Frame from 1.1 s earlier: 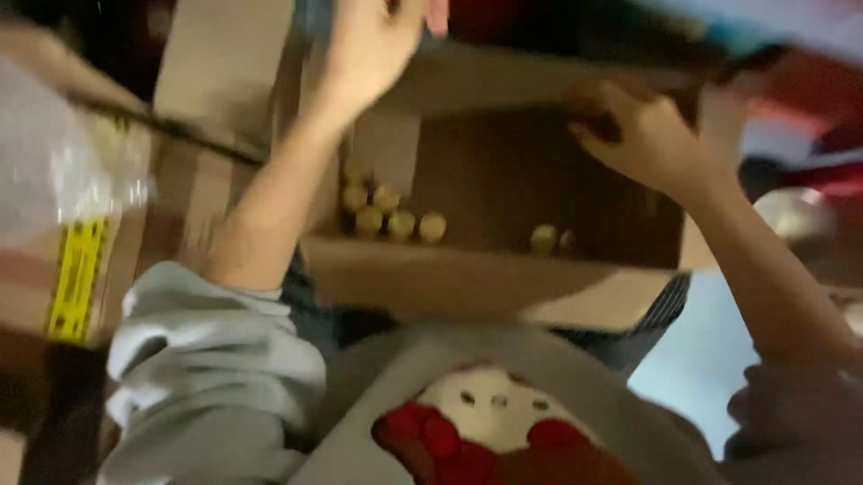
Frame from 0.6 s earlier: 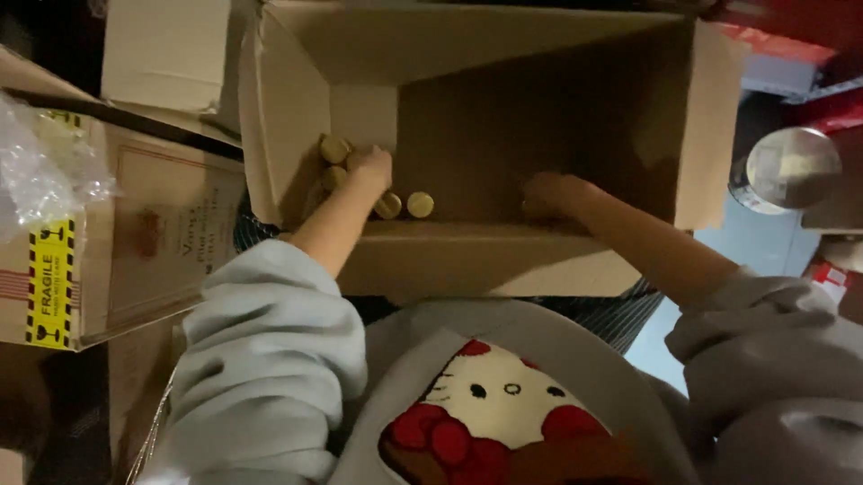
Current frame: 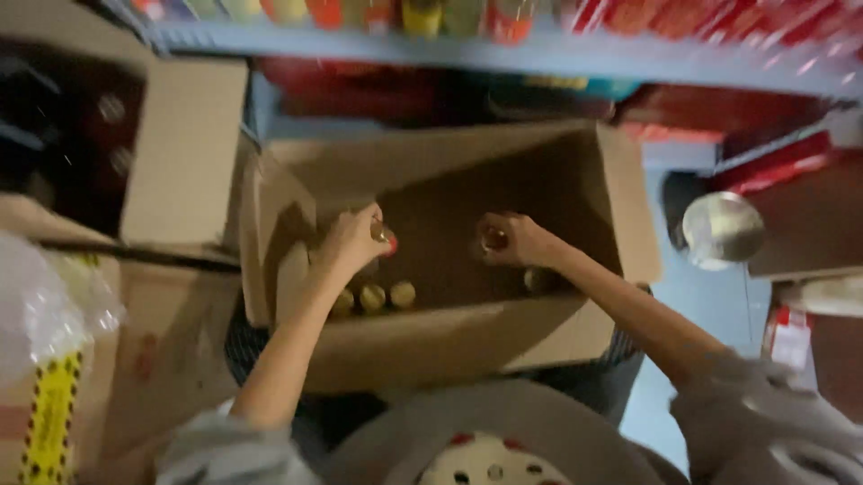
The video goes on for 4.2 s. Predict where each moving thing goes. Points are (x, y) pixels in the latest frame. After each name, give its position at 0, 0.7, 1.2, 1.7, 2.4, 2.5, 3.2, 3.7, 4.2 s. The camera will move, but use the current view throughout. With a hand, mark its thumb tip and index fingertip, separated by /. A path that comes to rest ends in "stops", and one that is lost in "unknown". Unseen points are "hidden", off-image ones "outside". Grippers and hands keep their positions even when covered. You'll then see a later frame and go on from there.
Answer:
small gold-lidded jar, red label: (382, 237) outside outside hidden hidden hidden outside outside hidden
small gold-lidded jar, blue label: (494, 238) outside outside hidden hidden hidden outside outside hidden
small gold-lidded jar, red label: (372, 296) (372, 296) (372, 296) (372, 296) (380, 302) (377, 285) outside outside hidden
small gold-lidded jar, pale label: (537, 279) (537, 279) (537, 279) (537, 279) (532, 280) (521, 266) outside outside hidden
left hand: (383, 250)/(378, 230) outside outside (378, 269)/(370, 266) (383, 298)/(390, 274) (383, 293)/(393, 248) outside outside (367, 106)/(343, 113)
right hand: (482, 260)/(482, 238) outside outside (534, 239)/(533, 235) (524, 295)/(523, 275) (515, 284)/(519, 256) outside outside (479, 133)/(468, 99)

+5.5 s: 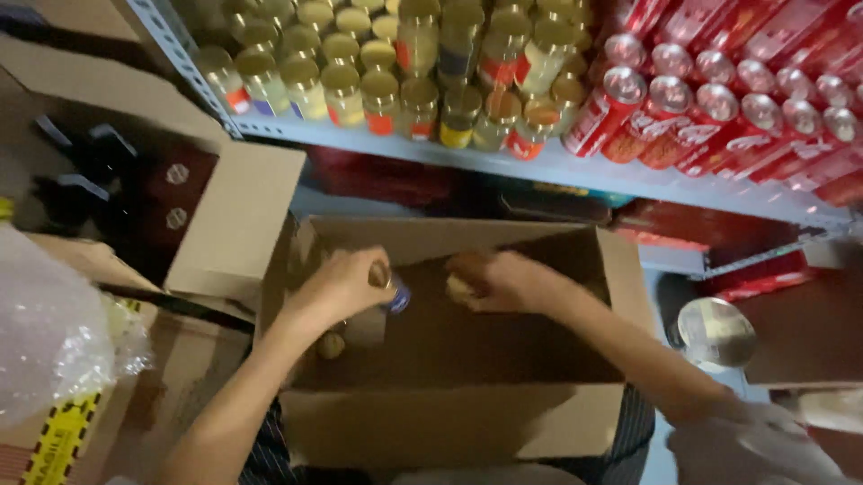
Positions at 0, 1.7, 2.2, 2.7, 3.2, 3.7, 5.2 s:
small gold-lidded jar, blue label: (387, 286) outside outside outside outside outside hidden
small gold-lidded jar, red label: (462, 286) hidden hidden hidden outside outside hidden
small gold-lidded glass jar: (338, 325) (338, 325) (375, 313) (399, 305) (421, 299) (389, 66) hidden
small gold-lidded glass jar: (330, 345) (330, 345) (322, 327) (317, 318) (319, 317) (321, 157) hidden
left hand: (392, 298)/(389, 281) (326, 6)/outside (329, 306)/(338, 290) (358, 286)/(341, 279) (349, 311)/(344, 319) (381, 182)/(363, 168) (397, 171)/(398, 131)

